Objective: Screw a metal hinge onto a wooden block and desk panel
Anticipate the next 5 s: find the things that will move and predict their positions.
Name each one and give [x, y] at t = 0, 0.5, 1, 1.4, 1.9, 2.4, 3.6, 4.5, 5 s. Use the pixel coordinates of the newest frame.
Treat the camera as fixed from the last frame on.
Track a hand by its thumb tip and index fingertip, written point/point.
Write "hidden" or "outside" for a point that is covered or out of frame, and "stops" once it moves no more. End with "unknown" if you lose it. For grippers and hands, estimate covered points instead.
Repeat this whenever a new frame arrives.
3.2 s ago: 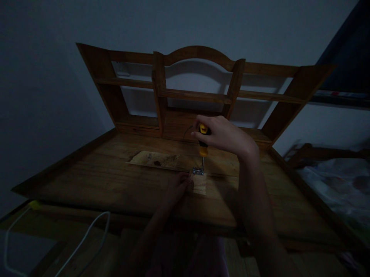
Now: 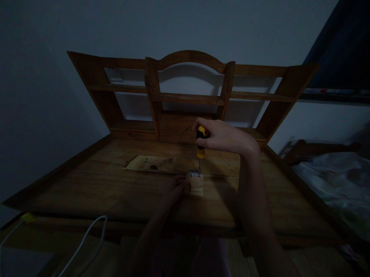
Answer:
right hand: [198, 141]/[195, 135] [199, 138]/[197, 133] [194, 138]/[192, 134] [199, 134]/[193, 128] [193, 134]/[195, 133] [193, 134]/[193, 133] [193, 134]/[193, 135] [200, 136]/[195, 136] [199, 137]/[196, 132]

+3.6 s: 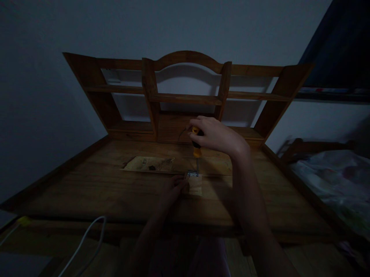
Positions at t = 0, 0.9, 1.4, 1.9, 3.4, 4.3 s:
right hand: [191, 134]/[191, 135] [197, 136]/[192, 136] [197, 137]/[193, 132] [196, 135]/[197, 134] stops

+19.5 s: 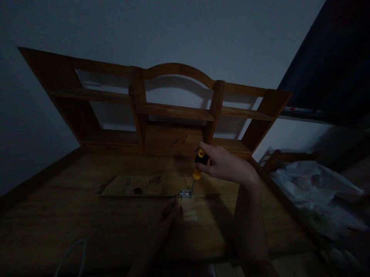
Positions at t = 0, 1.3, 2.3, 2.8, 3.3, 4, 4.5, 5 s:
yellow and black screwdriver: [197, 173] [195, 174] [192, 178] [192, 179] [193, 180] stops
left hand: [179, 205]/[180, 198] [185, 223]/[192, 215] [186, 220]/[188, 205] [187, 220]/[189, 204] [186, 222]/[184, 216] stops
right hand: [197, 165]/[195, 154] [196, 168]/[194, 151] [192, 168]/[193, 158] [191, 166]/[194, 160] [191, 170]/[191, 159] [194, 175]/[192, 161] stops

